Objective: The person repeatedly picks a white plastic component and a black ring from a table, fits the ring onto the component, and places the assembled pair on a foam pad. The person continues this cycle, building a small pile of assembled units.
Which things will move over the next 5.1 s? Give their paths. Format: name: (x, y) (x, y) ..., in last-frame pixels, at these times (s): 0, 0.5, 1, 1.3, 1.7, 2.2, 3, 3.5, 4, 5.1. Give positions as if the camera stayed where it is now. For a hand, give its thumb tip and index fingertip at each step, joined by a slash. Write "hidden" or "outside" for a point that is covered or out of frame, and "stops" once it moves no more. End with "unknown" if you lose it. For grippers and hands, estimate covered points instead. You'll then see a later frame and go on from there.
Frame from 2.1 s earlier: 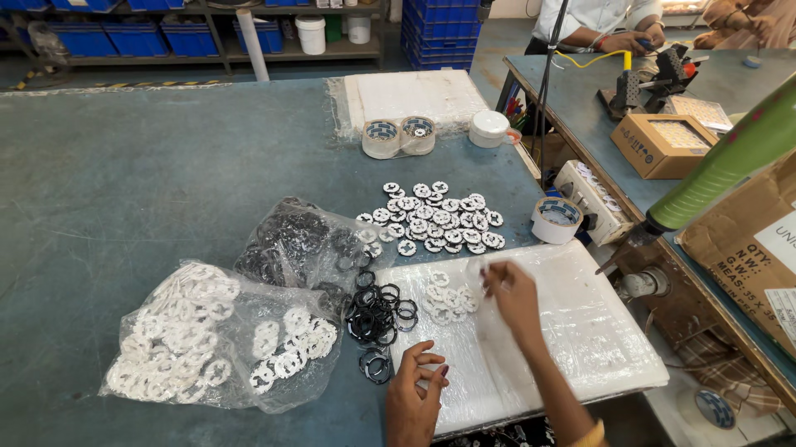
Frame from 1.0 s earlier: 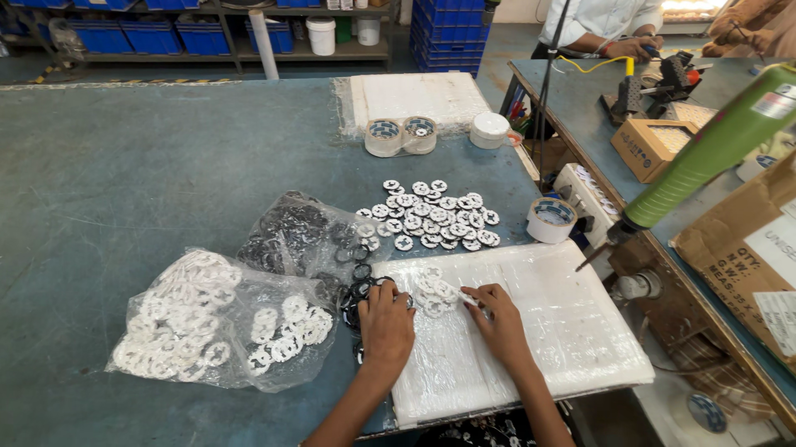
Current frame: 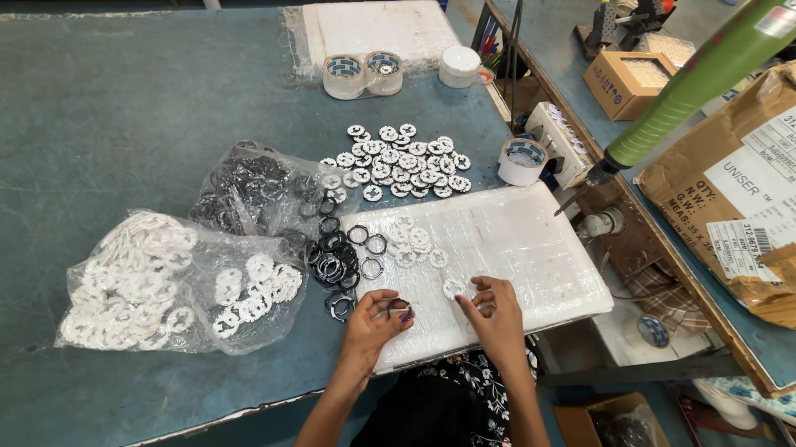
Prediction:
white slotted plastic disc: (453, 288) (450, 293) (419, 319) (401, 318) (392, 309) (389, 310) (391, 309) (392, 308) (396, 310) (412, 324)
black plastic ring: (399, 309) (405, 313) (401, 321) (396, 319) (390, 310) (388, 311) (390, 310) (392, 309) (395, 311) (412, 320)
left hand: (402, 316)/(396, 295) (386, 304)/(404, 299) (386, 317)/(402, 307) (379, 314)/(397, 304) (377, 306)/(394, 298) (375, 305)/(393, 299) (380, 307)/(394, 296) (377, 303)/(395, 295) (391, 308)/(400, 296) (403, 330)/(403, 326)
right hand: (458, 298)/(472, 281) (444, 308)/(457, 283) (418, 335)/(426, 306) (397, 335)/(403, 304) (391, 327)/(390, 297) (388, 328)/(390, 296) (390, 325)/(397, 298) (390, 322)/(398, 296) (396, 322)/(402, 300) (421, 326)/(421, 319)

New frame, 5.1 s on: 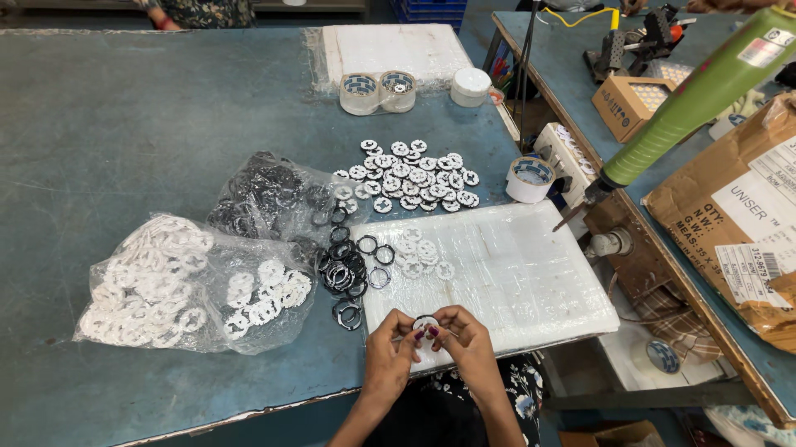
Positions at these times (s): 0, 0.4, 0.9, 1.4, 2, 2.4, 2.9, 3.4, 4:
white slotted plastic disc: (425, 328) (420, 328) (394, 334) (418, 212) hidden hidden hidden hidden hidden
black plastic ring: (425, 324) (419, 324) (394, 331) (418, 213) hidden hidden hidden hidden hidden
white slotted plastic disc: hidden hidden hidden hidden hidden (401, 263) (375, 261) (401, 298) (386, 301)
black plastic ring: (378, 278) (378, 278) (378, 278) (378, 278) (377, 279) (378, 288) (388, 314) stops
left hand: (417, 333)/(416, 330) (413, 335)/(410, 331) (393, 338)/(387, 337) (381, 348)/(382, 333) (362, 299)/(343, 276) (336, 285)/(355, 285) (346, 304)/(364, 302) (332, 293)/(356, 298) (327, 297)/(351, 301)
right hand: (434, 330)/(434, 324) (425, 329)/(424, 328) (399, 323)/(401, 327) (400, 219)/(404, 200) (382, 265)/(382, 245) (402, 270)/(399, 263) (368, 271)/(376, 252) (415, 297)/(410, 284) (384, 316)/(385, 289)

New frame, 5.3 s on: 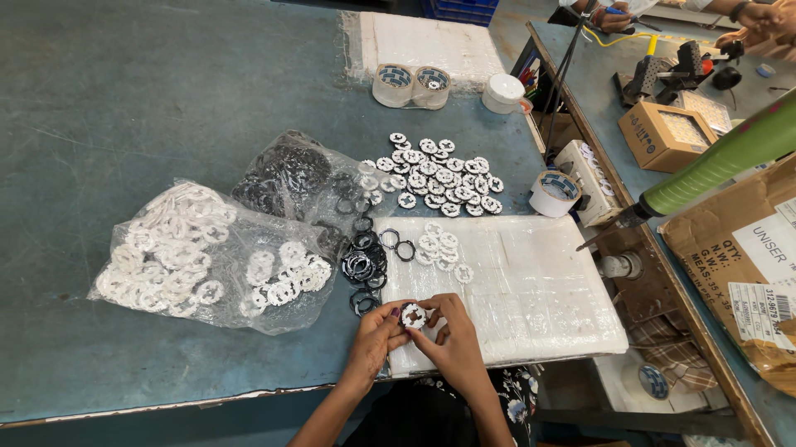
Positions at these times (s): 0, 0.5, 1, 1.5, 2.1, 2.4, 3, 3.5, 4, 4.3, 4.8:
white slotted plastic disc: (413, 317) (411, 315) (411, 317) (426, 322) (432, 327) (435, 336) (464, 208) hidden hidden hidden hidden
black plastic ring: (412, 318) (410, 317) (411, 319) (426, 318) (432, 323) (436, 333) (464, 210) hidden hidden hidden hidden
black plastic ring: (404, 250) (404, 250) (404, 250) (404, 250) (404, 250) (404, 250) (404, 250) (405, 250) (416, 322) stops
left hand: (396, 309)/(414, 303) (396, 311)/(413, 303) (405, 315)/(415, 306) (416, 318)/(415, 318) (430, 326)/(429, 317) (434, 333)/(430, 330) (429, 330)/(428, 312) (427, 326)/(430, 311) (405, 307)/(427, 309) (406, 307)/(429, 308) (410, 310)/(428, 308)
right hand: (413, 331)/(420, 305) (410, 333)/(416, 305) (419, 324)/(421, 307) (434, 320)/(432, 315) (441, 331)/(438, 326) (439, 339)/(442, 339) (453, 201)/(455, 194) (406, 267)/(419, 244) (437, 350)/(426, 310) (464, 296)/(481, 267) (486, 288)/(483, 284)

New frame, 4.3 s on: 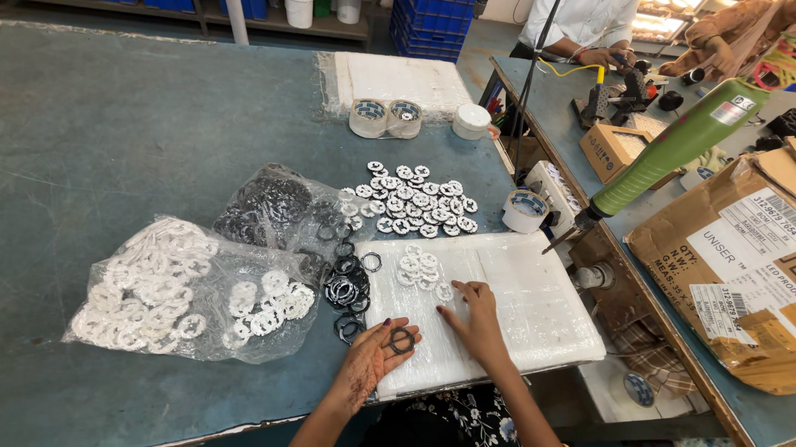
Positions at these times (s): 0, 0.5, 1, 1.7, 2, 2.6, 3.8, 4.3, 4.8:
white slotted plastic disc: (444, 292) (453, 304) (460, 308) (415, 336) (406, 338) (405, 338) (413, 347) (425, 343) (445, 288)
black plastic ring: (400, 340) (402, 340) (402, 339) (401, 340) (405, 339) (404, 339) (413, 345) (425, 340) (444, 289)
left hand: (385, 322)/(407, 323) (390, 326)/(407, 324) (390, 325)/(407, 322) (388, 324)/(408, 323) (389, 324)/(407, 322) (392, 328)/(410, 322) (410, 341)/(407, 337) (425, 347)/(425, 344) (416, 342)/(407, 323)
right hand: (440, 309)/(454, 281) (460, 301)/(458, 298) (465, 328)/(451, 295) (414, 349)/(420, 323) (402, 350)/(411, 327) (403, 351)/(409, 325) (427, 347)/(422, 339) (439, 345)/(437, 340) (449, 286)/(448, 287)

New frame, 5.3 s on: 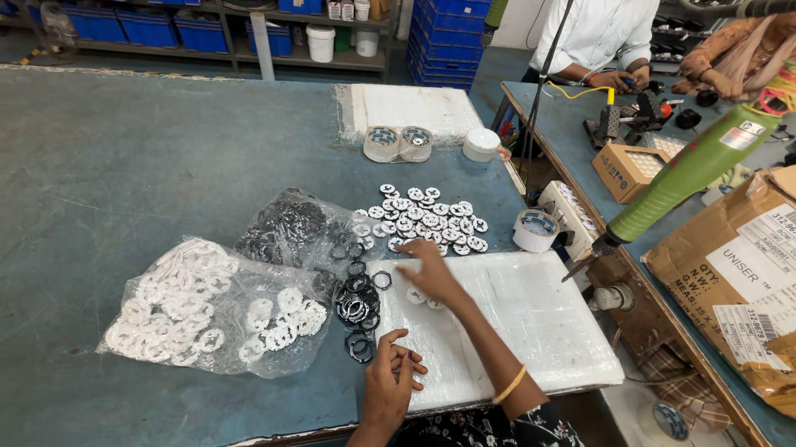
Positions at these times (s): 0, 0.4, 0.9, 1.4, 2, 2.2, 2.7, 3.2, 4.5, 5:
white slotted plastic disc: hidden hidden hidden hidden (415, 280) (417, 281) (400, 322) (402, 338) (395, 343) (402, 344)
black plastic ring: (382, 281) (391, 289) (396, 341) (397, 339) (398, 341) (397, 341) (396, 341) (396, 342) (400, 347) (407, 346)
left hand: (410, 355)/(407, 334) (395, 350)/(396, 333) (387, 340)/(392, 326) (389, 341)/(391, 323) (370, 330)/(388, 322) (371, 331)/(389, 323) (371, 329)/(390, 322) (374, 331)/(391, 325) (393, 344)/(399, 327) (394, 344)/(394, 337)
right hand: (392, 265)/(390, 244) (389, 304)/(388, 278) (406, 348)/(390, 328) (420, 297)/(409, 272) (417, 295)/(406, 275) (418, 296)/(409, 276) (402, 340)/(396, 313) (401, 355)/(395, 325) (399, 361)/(387, 331) (414, 339)/(411, 335)

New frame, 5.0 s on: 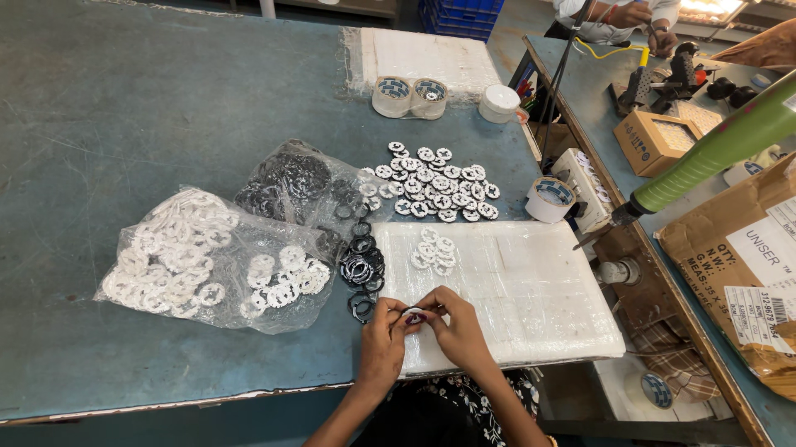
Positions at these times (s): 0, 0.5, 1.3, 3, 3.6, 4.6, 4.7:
black plastic ring: hidden hidden hidden (367, 250) (407, 305) (418, 277) (416, 279)
left hand: (404, 316)/(404, 309) (416, 318)/(417, 307) (421, 316)/(419, 313) (393, 420)/(403, 418) (369, 349)/(380, 348) (411, 268)/(415, 274) (412, 272)/(416, 274)
right hand: (425, 313)/(422, 308) (435, 316)/(430, 310) (440, 323)/(438, 317) (365, 252)/(368, 243) (415, 302)/(413, 290) (430, 275)/(425, 276) (431, 272)/(424, 272)

